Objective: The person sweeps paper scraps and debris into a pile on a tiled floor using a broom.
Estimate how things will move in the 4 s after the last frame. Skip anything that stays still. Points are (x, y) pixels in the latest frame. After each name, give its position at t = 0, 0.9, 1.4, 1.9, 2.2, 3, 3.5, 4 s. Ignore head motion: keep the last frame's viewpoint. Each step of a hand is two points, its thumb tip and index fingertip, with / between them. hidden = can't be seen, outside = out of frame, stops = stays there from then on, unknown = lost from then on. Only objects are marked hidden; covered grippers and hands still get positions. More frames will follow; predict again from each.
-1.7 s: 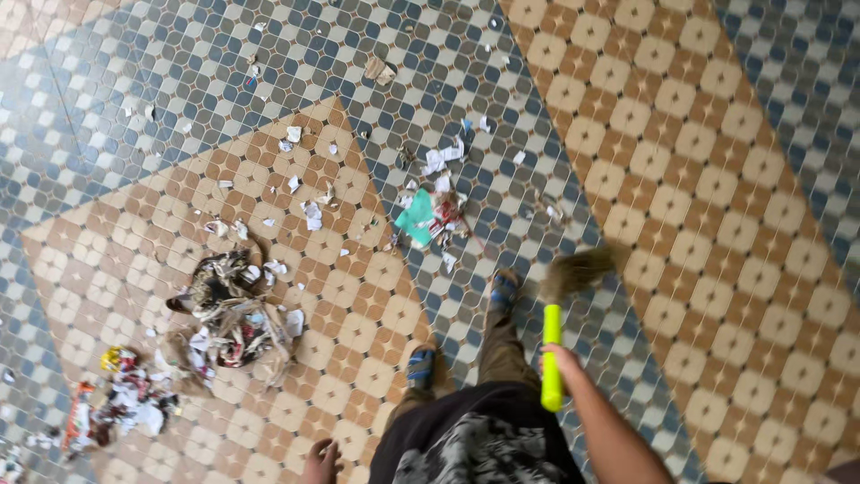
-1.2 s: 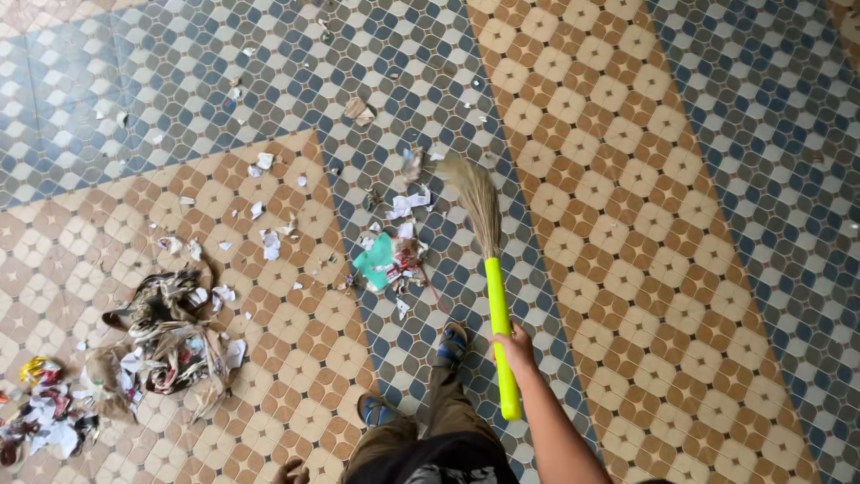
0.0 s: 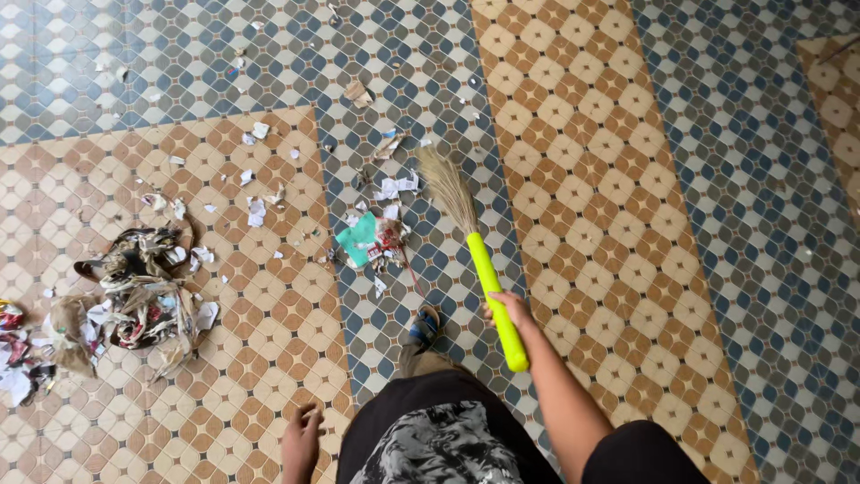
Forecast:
grass broom with neon yellow-green handle: (478, 246) (660, 315) (565, 219) (632, 208) (648, 267) (589, 180) (603, 202) (530, 72)
left hand: (320, 405)/(315, 398) (428, 452)/(420, 449) (520, 384)/(505, 377) (486, 427)/(474, 426) (511, 414)/(496, 410) (514, 381)/(501, 381) (504, 295)/(496, 299) (471, 247)/(464, 248)
right hand: (487, 293)/(485, 292) (640, 327)/(637, 333) (559, 243)/(561, 249) (657, 273)/(661, 270) (664, 306)/(677, 314) (630, 240)/(634, 244) (628, 238)/(643, 249) (557, 109)/(566, 119)

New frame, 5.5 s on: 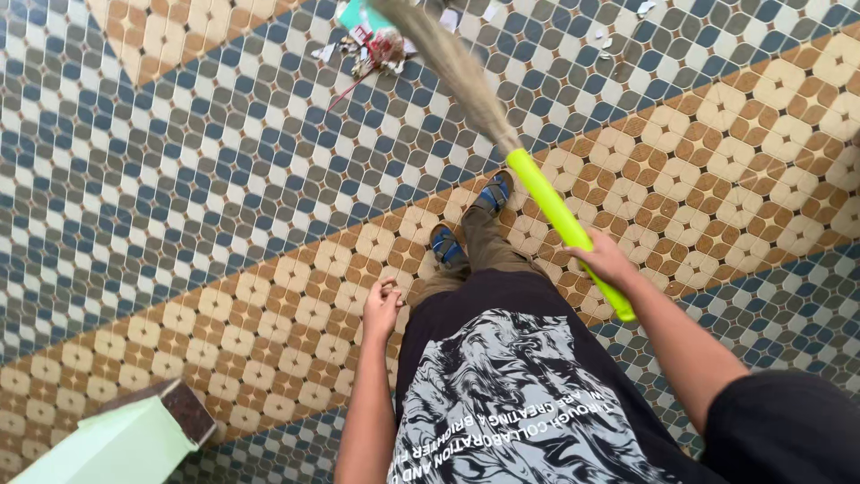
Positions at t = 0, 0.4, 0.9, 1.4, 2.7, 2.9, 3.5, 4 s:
grass broom with neon yellow-green handle: (520, 163) (424, 218) (573, 181) (566, 201) (491, 139) (465, 146) (421, 177) (534, 128)
teal green sheet scrap: (360, 15) (360, 15) (360, 15) (360, 15) (375, 44) (383, 20) stops
bunch of paper scraps and wrappers: (384, 46) (383, 69) (383, 69) (383, 69) (362, 49) hidden hidden hidden
left hand: (396, 291)/(393, 280) (381, 358)/(376, 346) (375, 353)/(373, 341) (369, 341)/(366, 328) (375, 334)/(373, 328) (400, 278)/(404, 274) (466, 192)/(453, 190) (586, 203)/(540, 174)
right hand: (566, 249)/(571, 241) (468, 261)/(481, 262) (577, 247)/(583, 255) (560, 252)/(568, 260) (532, 212)/(524, 213) (518, 238)/(504, 227) (453, 214)/(451, 208) (562, 225)/(565, 219)

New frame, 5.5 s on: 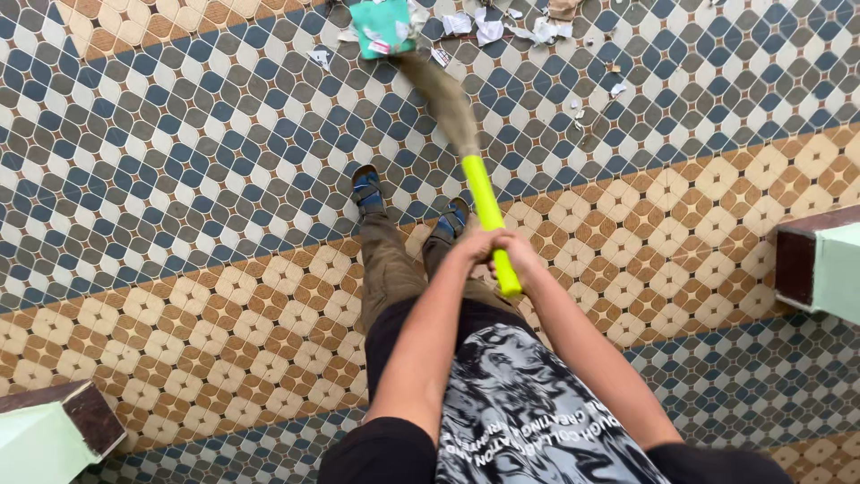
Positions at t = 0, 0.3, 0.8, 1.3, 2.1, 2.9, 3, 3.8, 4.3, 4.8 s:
grass broom with neon yellow-green handle: (473, 165) (515, 138) (279, 133) (356, 85) (249, 83) (235, 135) (231, 142) (350, 130) (374, 217) (527, 156)
teal green sheet scrap: (382, 26) (386, 10) (386, 10) outside hidden hidden hidden hidden hidden hidden
bunch of paper scraps and wrappers: (490, 24) outside (578, 0) stops
left hand: (507, 233)/(507, 237) (545, 251)/(538, 239) (359, 207)/(358, 207) (406, 157)/(409, 161) (311, 155)/(313, 155) (324, 197)/(327, 199) (316, 196)/(321, 201) (426, 221)/(416, 211) (409, 248)/(398, 244) (391, 257)/(400, 252)
right hand: (493, 243)/(490, 240) (521, 260)/(522, 242) (339, 226)/(333, 210) (380, 168)/(381, 164) (288, 165)/(291, 153) (297, 210)/(295, 177) (287, 207)/(287, 178) (401, 228)/(400, 213) (417, 265)/(412, 260) (537, 263)/(542, 245)

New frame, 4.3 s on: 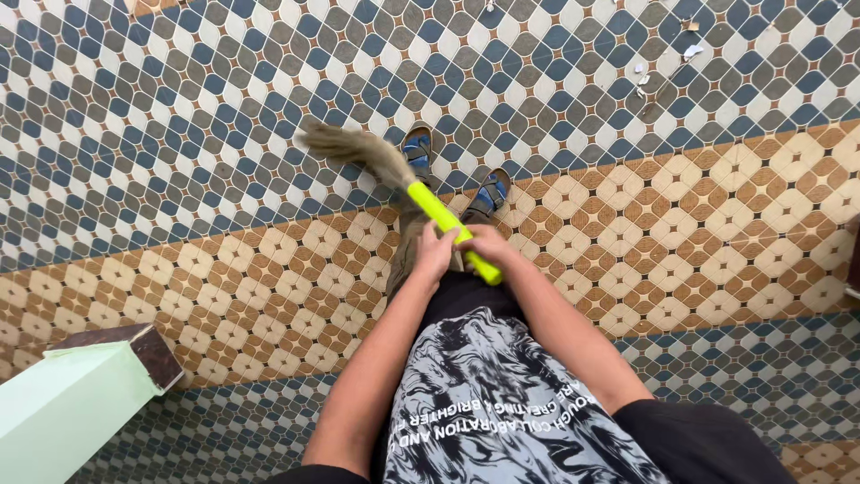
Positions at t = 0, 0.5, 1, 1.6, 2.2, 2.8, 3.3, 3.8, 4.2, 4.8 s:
grass broom with neon yellow-green handle: (418, 192) (588, 132) (495, 224) (582, 68) outside outside outside outside outside outside
left hand: (453, 226)/(441, 221) (436, 237)/(445, 232) (479, 231)/(483, 225) (460, 177)/(474, 172) (535, 61)/(523, 72) outside outside outside outside (405, 121)/(405, 112)
right hand: (459, 244)/(454, 238) (588, 249)/(594, 231) (565, 294)/(565, 264) (589, 182)/(603, 159) (522, 70)/(518, 62) (512, 11)/outside outside outside outside outside

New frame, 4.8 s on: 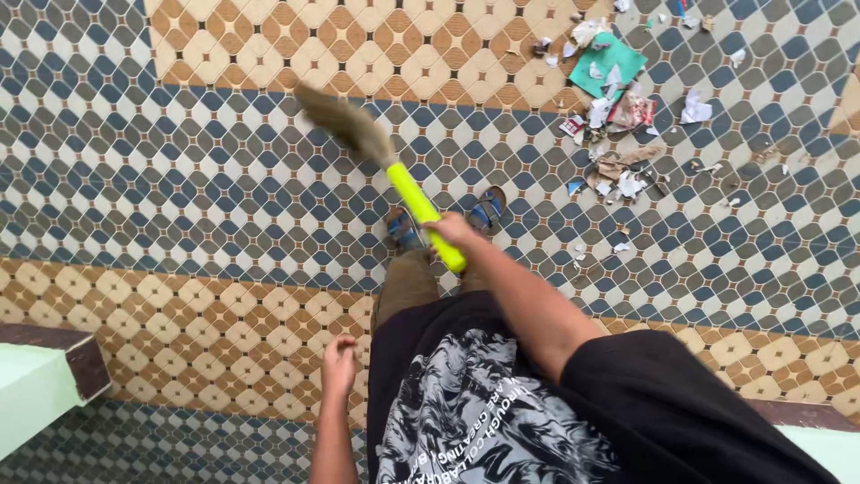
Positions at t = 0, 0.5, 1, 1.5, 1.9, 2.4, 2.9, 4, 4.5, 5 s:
grass broom with neon yellow-green handle: (398, 173) (447, 132) (216, 179) (375, 166) (439, 143) (372, 219) (560, 170) (641, 203) (545, 278) (524, 260)
left hand: (352, 344)/(354, 337) (302, 321)/(305, 315) (213, 365)/(215, 353) (219, 347)/(215, 334) (237, 315)/(233, 300) (278, 326)/(277, 312) (334, 324)/(334, 310) (349, 304)/(342, 285) (320, 307)/(322, 292) (291, 320)/(294, 304)
right hand: (423, 224)/(428, 226) (460, 234)/(467, 225) (273, 249)/(287, 236) (390, 237)/(402, 228) (436, 245)/(460, 224) (413, 275)/(426, 258) (556, 239)/(563, 242) (601, 283)/(604, 276) (523, 345)/(531, 341) (487, 329)/(497, 319)

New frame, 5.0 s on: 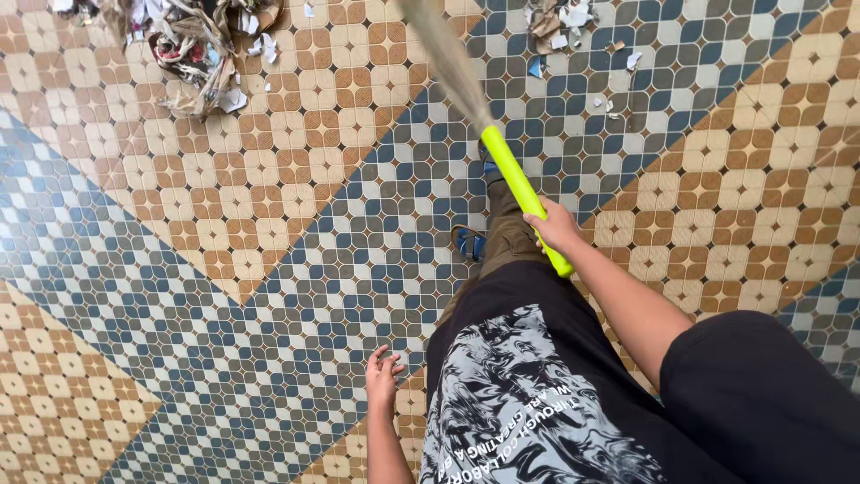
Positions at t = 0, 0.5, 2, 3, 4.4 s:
grass broom with neon yellow-green handle: (492, 137) (561, 158) (302, 210) (226, 131) (159, 122)
left hand: (391, 356)/(386, 345) (388, 366)/(384, 354) (397, 411)/(392, 400) (279, 311)/(273, 299) (199, 283)/(197, 274)
right hand: (527, 216)/(531, 202) (559, 243)/(564, 234) (354, 237)/(359, 228) (291, 151)/(293, 146) (202, 145)/(212, 145)

